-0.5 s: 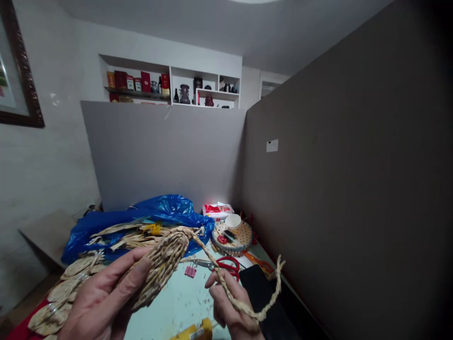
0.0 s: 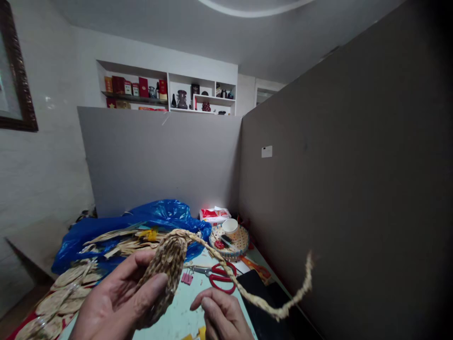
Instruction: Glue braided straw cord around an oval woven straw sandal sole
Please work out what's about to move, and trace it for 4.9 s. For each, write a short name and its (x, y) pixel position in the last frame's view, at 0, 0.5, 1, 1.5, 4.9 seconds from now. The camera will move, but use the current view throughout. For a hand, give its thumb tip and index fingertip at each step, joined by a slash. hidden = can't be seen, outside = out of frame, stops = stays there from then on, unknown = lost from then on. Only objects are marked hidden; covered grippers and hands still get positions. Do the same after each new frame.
oval woven straw sole with braided cord tail: (154, 284) (151, 299) (143, 324) (140, 319) outside
right hand: (202, 293)/(192, 310) (192, 312)/(192, 323) (189, 319)/outside (195, 302)/(194, 313) outside

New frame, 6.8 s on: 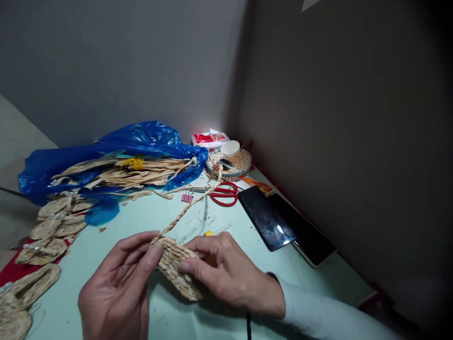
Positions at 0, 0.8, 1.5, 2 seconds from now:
oval woven straw sole with braided cord tail: (180, 269) (174, 266) (177, 266) (137, 258)
left hand: (163, 240)/(152, 233) (159, 234)/(149, 228) (157, 236)/(145, 224) (104, 227)/(98, 216)
right hand: (174, 268)/(181, 280) (187, 254)/(188, 258) (199, 226)/(204, 241) (219, 198)/(220, 189)

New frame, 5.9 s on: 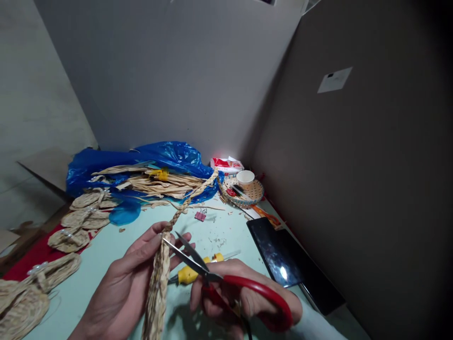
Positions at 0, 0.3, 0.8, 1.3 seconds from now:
oval woven straw sole with braided cord tail: (158, 288) (157, 287) (144, 265) (164, 270)
red-handled scissors: (223, 284) (224, 277) (221, 255) (226, 232)
left hand: (160, 243)/(164, 224) (161, 244)/(165, 223) (140, 236)/(143, 220) (158, 236)/(158, 222)
right hand: (224, 324)/(193, 307) (240, 276)/(199, 313) (215, 274)/(213, 249) (224, 245)/(225, 225)

